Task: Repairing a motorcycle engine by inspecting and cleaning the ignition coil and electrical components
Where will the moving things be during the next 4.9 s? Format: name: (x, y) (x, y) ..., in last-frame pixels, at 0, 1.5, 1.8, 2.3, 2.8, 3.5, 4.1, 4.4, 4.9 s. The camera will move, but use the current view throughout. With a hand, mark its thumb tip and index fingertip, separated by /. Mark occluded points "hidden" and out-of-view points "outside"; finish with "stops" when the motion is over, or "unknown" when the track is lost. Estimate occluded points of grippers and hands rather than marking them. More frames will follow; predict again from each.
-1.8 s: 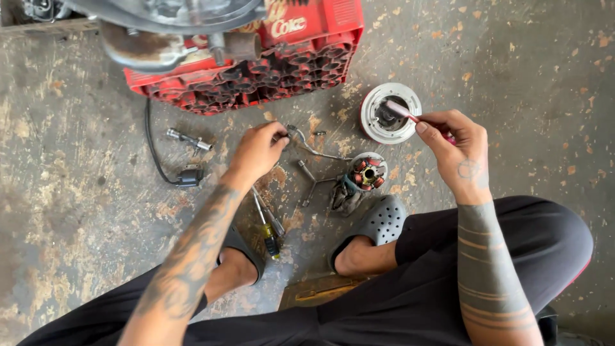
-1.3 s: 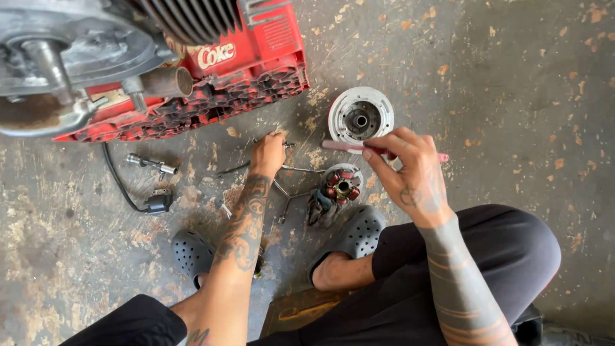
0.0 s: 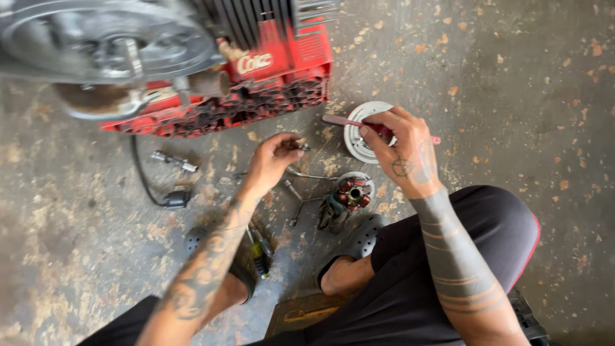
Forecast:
pink-red toothbrush: (379, 130) (247, 330) outside (67, 279) (120, 175) (129, 240) (150, 247) (145, 238) (160, 212)
small metal bolt: (302, 146) hidden (202, 217) (166, 200) (142, 167) (123, 237) (141, 225) (144, 231) (150, 240)
left hand: (304, 155)/(302, 138) (202, 226)/(242, 191) (175, 227)/(218, 197) (156, 226)/(185, 201) (141, 189)/(151, 167) (130, 254)/(143, 236) (135, 239)/(151, 223) (155, 258)/(161, 240) (148, 260)/(157, 240)
right hand: (361, 132)/(363, 124) (230, 335)/(235, 310) outside (94, 291)/(63, 272) (98, 184)/(92, 172) (134, 247)/(94, 230) (149, 255)/(121, 231) (153, 243)/(119, 228) (156, 224)/(134, 198)

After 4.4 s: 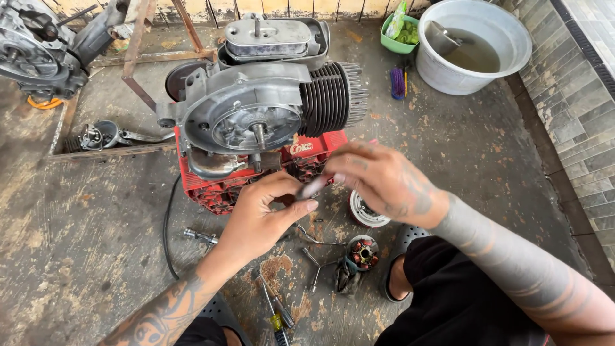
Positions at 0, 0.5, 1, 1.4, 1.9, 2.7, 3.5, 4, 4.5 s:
pink-red toothbrush: (334, 172) (343, 160) (332, 178) (344, 163) (342, 168) (335, 178) (336, 177) (341, 178) (341, 176)
left hand: (313, 204)/(314, 197) (312, 202)/(313, 195) (314, 204)/(316, 197) (307, 202)/(314, 197) (303, 204)/(311, 198) (303, 202)/(315, 196) (299, 198)/(309, 192) (298, 199)/(305, 192) (294, 195)/(300, 187)
right hand: (341, 172)/(320, 171) (343, 163)/(329, 158) (338, 179)/(318, 179) (345, 165)/(326, 158) (345, 167)/(326, 167) (340, 176)/(322, 176) (343, 173)/(320, 172) (341, 180)/(319, 177) (342, 181)/(324, 176)

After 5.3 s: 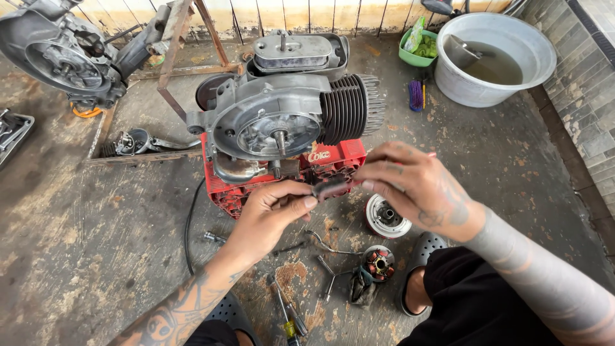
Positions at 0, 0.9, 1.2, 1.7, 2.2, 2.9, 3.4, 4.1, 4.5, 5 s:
pink-red toothbrush: (367, 176) (373, 182) (373, 180) (382, 165) (366, 182) (370, 178) (375, 182) (382, 179) (375, 178) (373, 188)
small metal bolt: (314, 193) hidden hidden (301, 183) (304, 193) (311, 197) (310, 194) (312, 196) (318, 200) (310, 200)
left hand: (310, 202)/(320, 196) (313, 200)/(313, 189) (313, 201)/(313, 191) (299, 186)/(304, 177) (300, 195)/(303, 186) (301, 198)/(302, 189) (300, 198)/(301, 187) (302, 197)/(303, 187) (305, 200)/(310, 190) (305, 203)/(304, 192)
right hand: (366, 183)/(353, 178) (359, 188)/(351, 183) (360, 187)/(351, 183) (366, 173)/(358, 170) (361, 191)/(347, 190) (363, 186)/(351, 185) (363, 191)/(353, 192) (368, 185)/(355, 187) (366, 183)/(351, 181) (362, 193)/(350, 191)

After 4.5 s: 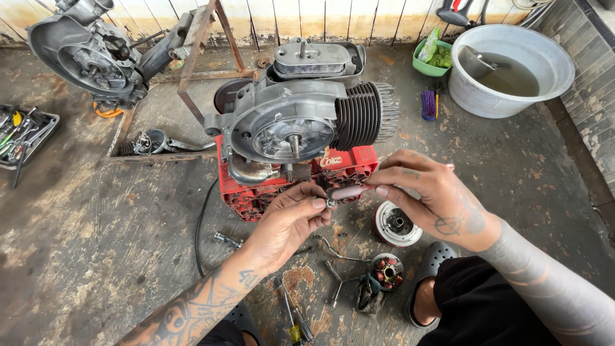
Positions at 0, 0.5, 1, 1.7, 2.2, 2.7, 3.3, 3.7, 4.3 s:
pink-red toothbrush: (389, 183) (387, 193) (392, 186) (400, 186) (399, 182) (401, 189) stops
left hand: (319, 202)/(324, 193) (319, 206)/(318, 195) (329, 211)/(320, 190) (331, 213)/(317, 188) (332, 214)/(320, 189) (336, 220)/(326, 193) (337, 221)/(329, 196) (337, 218)/(334, 197) (340, 224)/(341, 190)
right hand: (380, 188)/(365, 185) (376, 197)/(364, 195) (382, 192)/(367, 189) (388, 194)/(376, 194) (388, 192)/(376, 190) (391, 199)/(379, 196) (387, 199)/(375, 197) (387, 194)/(377, 192) (389, 195)/(379, 195)

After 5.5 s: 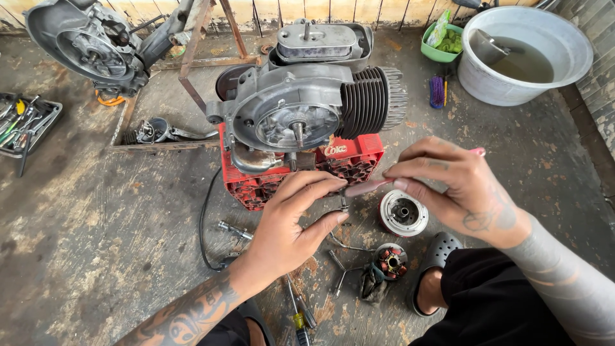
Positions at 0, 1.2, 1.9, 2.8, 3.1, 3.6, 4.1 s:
pink-red toothbrush: (411, 173) (409, 181) (419, 176) (415, 185) (406, 197) (402, 194) (405, 192)
left hand: (343, 219)/(343, 185) (339, 227)/(345, 192) (339, 226)/(342, 189) (341, 223)/(342, 187) (345, 227)/(350, 194) stops
right hand: (400, 185)/(389, 175) (400, 199)/(387, 187) (405, 192)/(392, 179) (412, 195)/(396, 186) (394, 204)/(382, 199) (390, 201)/(383, 196) (389, 200)/(384, 195)

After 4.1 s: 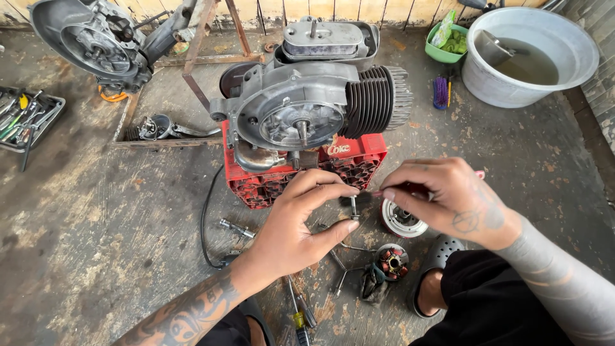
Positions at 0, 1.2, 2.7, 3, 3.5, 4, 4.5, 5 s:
pink-red toothbrush: (408, 189) (406, 197) (420, 185) (422, 187) (415, 200) (430, 177) (436, 178) (423, 187)
small metal bolt: (354, 208) (349, 205) (350, 207) (348, 207) (349, 205) (350, 207) (337, 190) (348, 197)
left hand: (351, 228)/(356, 195) (348, 223)/(350, 190) (347, 225)/(349, 193) (346, 225)/(347, 191) (348, 228)/(349, 195) (348, 226)/(348, 192) (334, 211)/(342, 179) (344, 219)/(352, 182)
right hand: (392, 198)/(387, 192) (386, 209)/(379, 202) (406, 204)/(398, 190) (408, 205)/(399, 191) (397, 217)/(391, 206) (410, 195)/(402, 182) (409, 191)/(405, 179) (394, 199)/(391, 190)

